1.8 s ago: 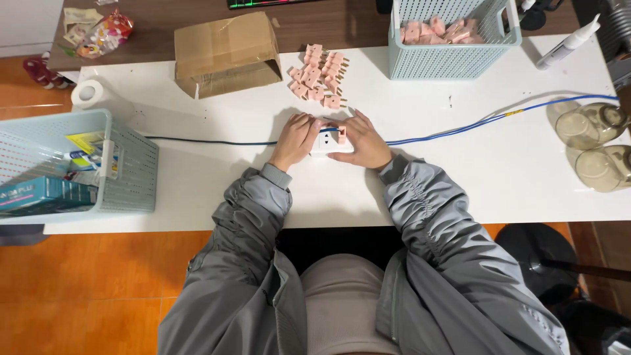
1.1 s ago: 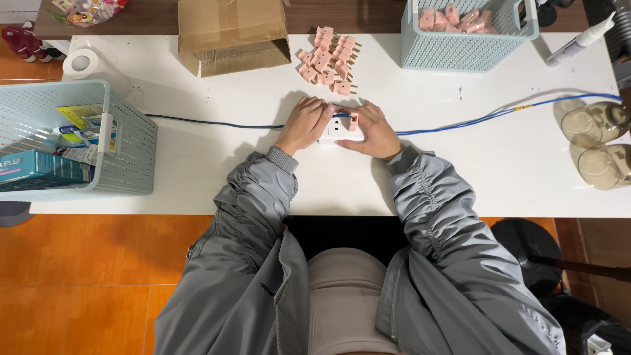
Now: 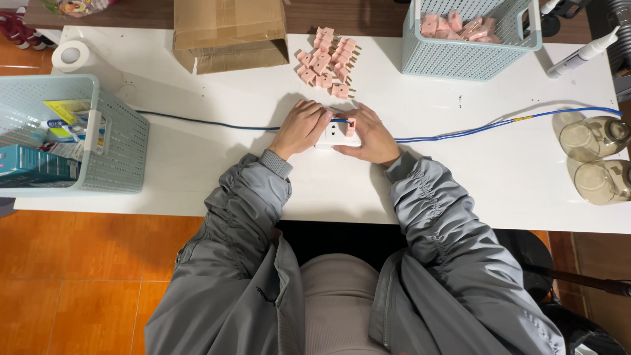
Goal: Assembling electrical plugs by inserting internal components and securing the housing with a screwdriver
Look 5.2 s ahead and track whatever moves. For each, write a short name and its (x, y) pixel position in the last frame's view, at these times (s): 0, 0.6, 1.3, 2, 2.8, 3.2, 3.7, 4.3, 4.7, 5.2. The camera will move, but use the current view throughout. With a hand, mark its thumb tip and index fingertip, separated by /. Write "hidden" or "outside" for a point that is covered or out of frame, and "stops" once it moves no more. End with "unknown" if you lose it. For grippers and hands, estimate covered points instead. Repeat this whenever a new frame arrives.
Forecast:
left hand: (331, 115)/(328, 120) (332, 117)/(330, 120) (331, 117)/(329, 121) (332, 118)/(330, 121) (332, 119)/(330, 121) (332, 118)/(330, 121) (332, 118)/(330, 121) (332, 117)/(330, 120) (331, 117)/(330, 121) (336, 153)/(336, 118)

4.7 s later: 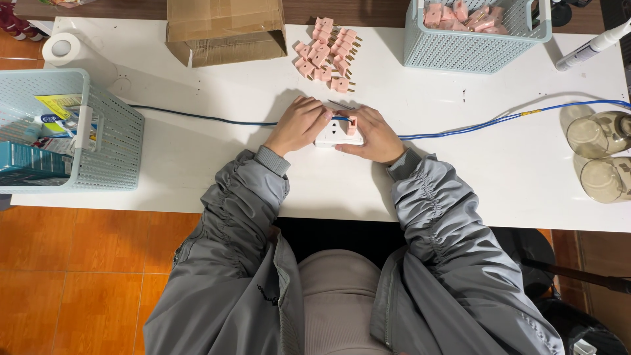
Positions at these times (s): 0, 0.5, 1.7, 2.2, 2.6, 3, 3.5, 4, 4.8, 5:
left hand: (331, 114)/(330, 118) (336, 151)/(336, 114) (338, 149)/(335, 116) (338, 149)/(335, 116) (338, 148)/(335, 116) (337, 149)/(336, 116) (339, 152)/(334, 118) (339, 152)/(337, 118) (344, 154)/(348, 105) (347, 120)/(341, 116)
right hand: (338, 147)/(339, 111) (340, 141)/(340, 112) (341, 137)/(341, 114) (340, 137)/(341, 114) (340, 137)/(341, 113) (344, 130)/(348, 120) (349, 128)/(354, 120) (352, 129)/(355, 124) (352, 135)/(352, 120) (347, 133)/(354, 101)

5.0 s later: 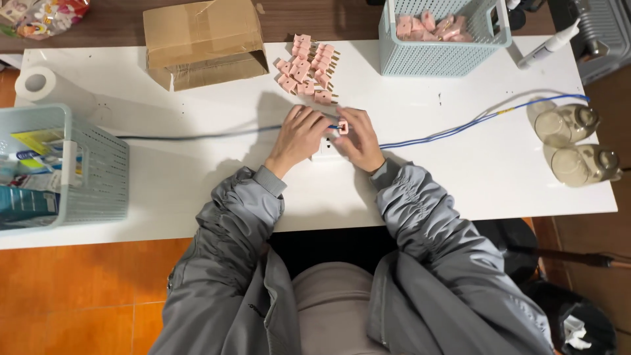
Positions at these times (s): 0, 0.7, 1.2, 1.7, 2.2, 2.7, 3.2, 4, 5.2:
pink plug with blue cable: (343, 127) (283, 92) (289, 94) (298, 102) (332, 115) (325, 128) (320, 125) (325, 134) (319, 134)
white socket box with blue wires: (335, 147) (361, 100) (369, 87) stops
clear-handled tester screwdriver: (335, 114) (335, 114) (335, 114) (350, 109) (346, 111) (327, 138) (334, 103) (349, 112) (324, 115)
left hand: (334, 128)/(328, 125) (268, 94)/(273, 94) (276, 95)/(281, 94) (297, 102)/(292, 102) (319, 113)/(325, 110) (325, 131)/(328, 118) (327, 136)/(327, 119) (330, 141)/(329, 128) (329, 137)/(316, 134)
right hand: (335, 141)/(339, 110) (356, 119)/(364, 82) (359, 99)/(368, 76) (356, 114)/(353, 108) (327, 119)/(324, 119) (328, 135)/(323, 125) (340, 114)/(338, 101) (346, 115)/(359, 105) (318, 123)/(319, 106)

